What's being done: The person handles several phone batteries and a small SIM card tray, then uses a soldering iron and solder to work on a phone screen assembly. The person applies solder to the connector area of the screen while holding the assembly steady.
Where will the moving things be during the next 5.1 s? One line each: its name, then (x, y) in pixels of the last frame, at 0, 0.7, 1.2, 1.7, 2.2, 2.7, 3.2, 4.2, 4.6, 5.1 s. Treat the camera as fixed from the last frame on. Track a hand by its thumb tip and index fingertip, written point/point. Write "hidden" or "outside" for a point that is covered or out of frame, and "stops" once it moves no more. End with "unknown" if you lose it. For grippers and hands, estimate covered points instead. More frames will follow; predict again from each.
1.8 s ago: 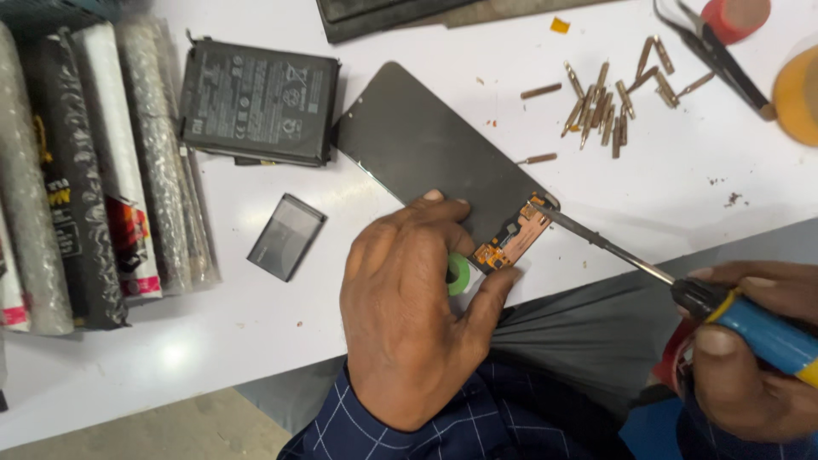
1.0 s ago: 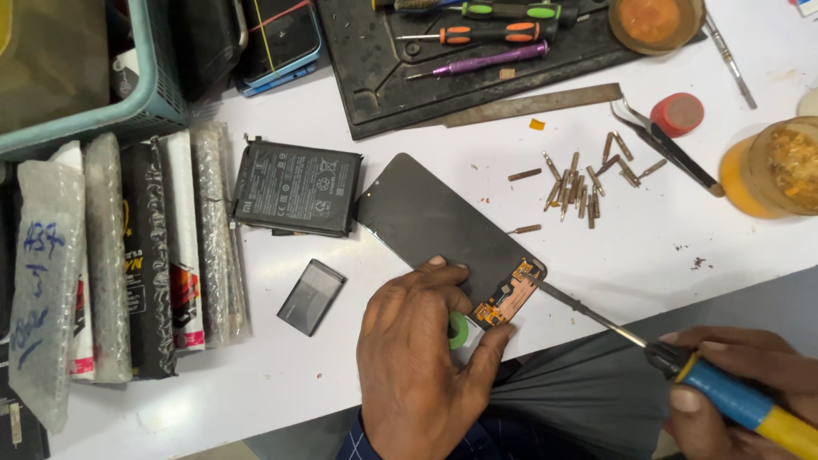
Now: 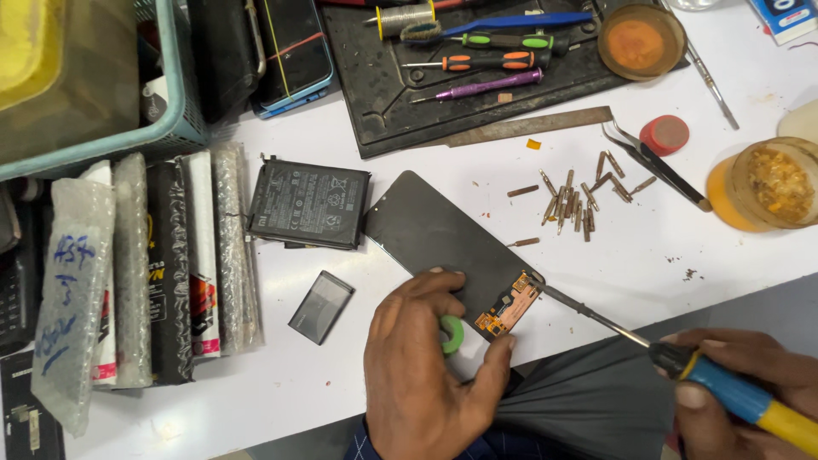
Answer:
blue and yellow soldering iron: (697, 367) (698, 309) (687, 303) (686, 304) (686, 303) (688, 305) (687, 304) (673, 350) (668, 364) (667, 357)
green solder wire spool: (449, 333) (455, 321) (483, 337) (482, 338) (484, 340) (484, 341) (484, 336) (503, 363) stops
left hand: (500, 342)/(453, 310) (481, 331)/(458, 294) (500, 343)/(484, 309) (499, 340)/(487, 308) (497, 343)/(487, 308) (497, 343)/(488, 312) (496, 339)/(487, 308) (519, 381)/(502, 345) stops
right hand: (684, 367)/(708, 354) (731, 313)/(701, 305) (726, 302)/(683, 299) (719, 298)/(678, 297) (724, 297)/(681, 290) (723, 298)/(684, 296) (724, 298)/(684, 296) (676, 356)/(702, 330) (662, 365)/(695, 341) (662, 364)/(695, 341)

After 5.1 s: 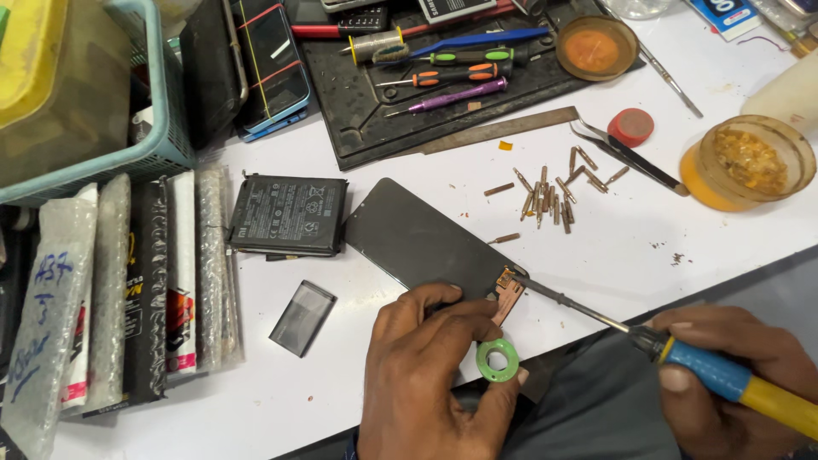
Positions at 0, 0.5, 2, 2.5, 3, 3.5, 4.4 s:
blue and yellow soldering iron: (670, 350) (665, 359) (661, 352) (666, 358) (670, 359) (687, 352) (526, 367)
green solder wire spool: (497, 360) (497, 360) (497, 360) (499, 359) (498, 360) (477, 351) (496, 381)
left hand: (514, 375)/(491, 341) (512, 375)/(492, 340) (513, 374)/(492, 339) (512, 375)/(492, 340) (511, 373)/(492, 341) (514, 363)/(485, 324) (528, 389)/(541, 362)
right hand: (666, 358)/(695, 329) (659, 362)/(683, 336) (658, 361)/(685, 333) (664, 360)/(693, 334) (668, 363)/(698, 337) (668, 360)/(695, 330) (530, 374)/(542, 367)

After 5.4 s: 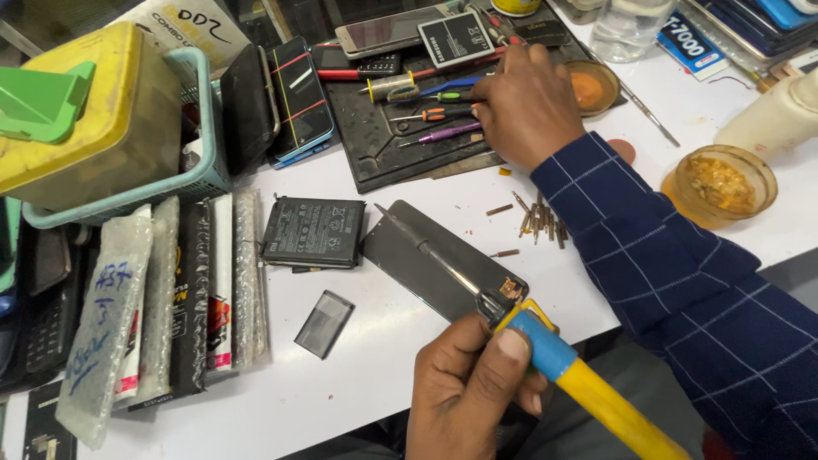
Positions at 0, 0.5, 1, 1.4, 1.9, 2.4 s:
blue and yellow soldering iron: (516, 319) (522, 345) (536, 377) (528, 377) (509, 374) (488, 388)
green solder wire spool: (497, 373) (496, 366) (506, 389) (502, 390) (485, 388) hidden
orange and black screwdriver: (454, 112) (508, 99) outside (808, 176) outside (630, 263)
left hand: (517, 331)/(545, 330) (522, 361)/(546, 347) (536, 385)/(547, 373) (532, 384)/(541, 373) (510, 385)/(523, 369) (493, 400)/(508, 379)
right hand: (464, 104)/(459, 84) (548, 85)/(565, 87) outside outside outside (706, 247)/(678, 246)

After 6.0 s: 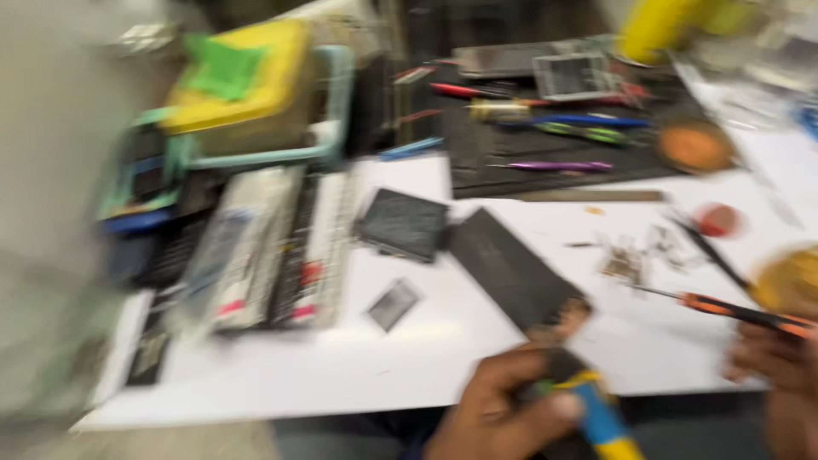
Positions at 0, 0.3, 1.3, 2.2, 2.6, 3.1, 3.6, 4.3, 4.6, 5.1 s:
blue and yellow soldering iron: (578, 386) (566, 401) (570, 408) (566, 410) (567, 408) (565, 405) (566, 404) (562, 402) (557, 398) (513, 401)
orange and black screwdriver: hidden (708, 351) (670, 356) (655, 373) (661, 366) (651, 371) (649, 372) (665, 375) (687, 379) outside
left hand: (572, 409)/(589, 399) (574, 413)/(586, 411) (585, 401)/(580, 419) (579, 394)/(576, 416) (577, 405)/(577, 415) (578, 408)/(577, 411) (581, 409)/(578, 410) (574, 407)/(574, 406) (569, 401)/(571, 403) (545, 407)/(540, 413)

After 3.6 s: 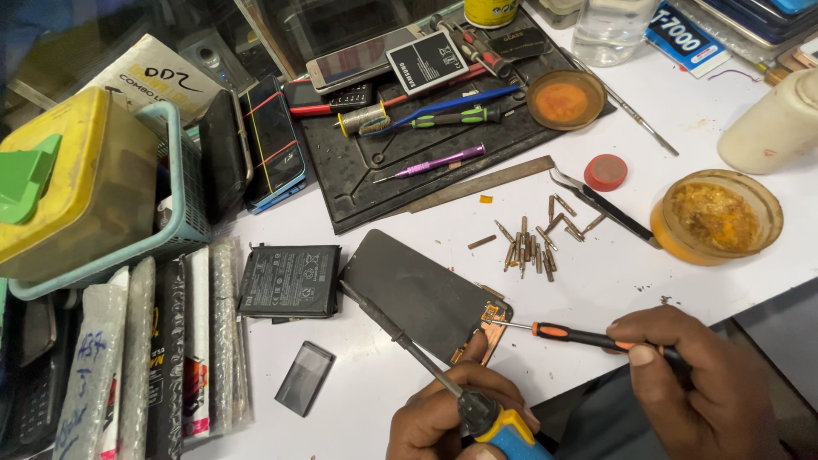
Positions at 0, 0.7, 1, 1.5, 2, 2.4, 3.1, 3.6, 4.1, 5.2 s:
blue and yellow soldering iron: (496, 427) (492, 425) (486, 423) (457, 427) (433, 414) (456, 400) (545, 279) (620, 198) (618, 221) (612, 226)
green solder wire spool: hidden hidden hidden hidden hidden hidden (478, 370) (390, 254) (417, 282) (433, 294)
orange and black screwdriver: (585, 337) (599, 338) (614, 340) (715, 180) stops
round jar of amber flux: (716, 217) (716, 217) (716, 217) (716, 217) (659, 161) (646, 162) stops
left hand: (503, 438)/(516, 420) (498, 436)/(511, 417) (490, 432)/(507, 415) (489, 423)/(488, 427) (459, 412)/(461, 399) (446, 416)/(472, 383) (488, 365)/(505, 338) (402, 280)/(395, 227) (429, 298)/(415, 259) (437, 299)/(426, 275)
right hand: (639, 350)/(627, 338) (652, 355)/(638, 338) (690, 346)/(672, 326) outside (672, 220)/(746, 159) (748, 128)/(811, 99) (596, 338)/(597, 285) (644, 191)/(623, 199) (692, 203)/(651, 215) (690, 195)/(642, 222)

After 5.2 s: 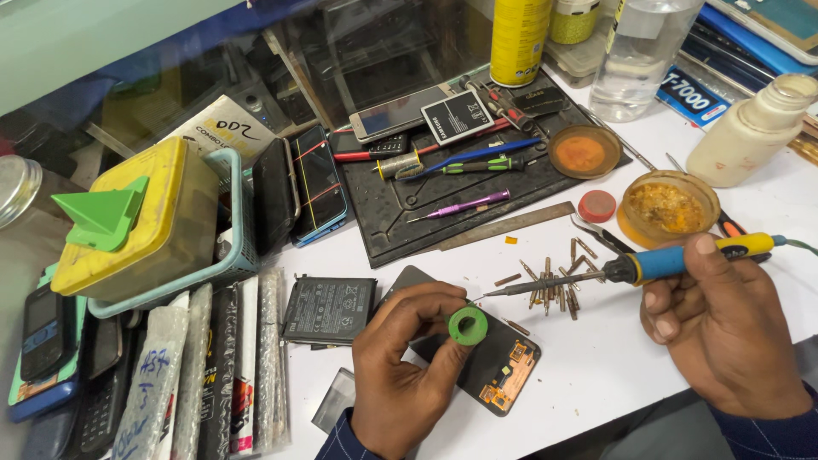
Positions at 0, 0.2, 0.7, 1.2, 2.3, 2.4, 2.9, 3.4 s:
blue and yellow soldering iron: (636, 267) (636, 267) (645, 269) (703, 337) (697, 390) (705, 393) (703, 408) (701, 394)
green solder wire spool: (468, 326) (469, 325) (463, 323) (467, 339) stops
left hand: (472, 330)/(461, 308) (473, 330)/(462, 306) (470, 328)/(459, 304) (471, 358)/(472, 325) (473, 365)/(478, 336) stops
right hand: (710, 240)/(666, 265) (710, 240)/(665, 263) (716, 241)/(673, 263) (798, 334)/(757, 336) (767, 415)/(765, 383) (767, 415)/(765, 383) (763, 417)/(756, 385) (773, 425)/(770, 399)

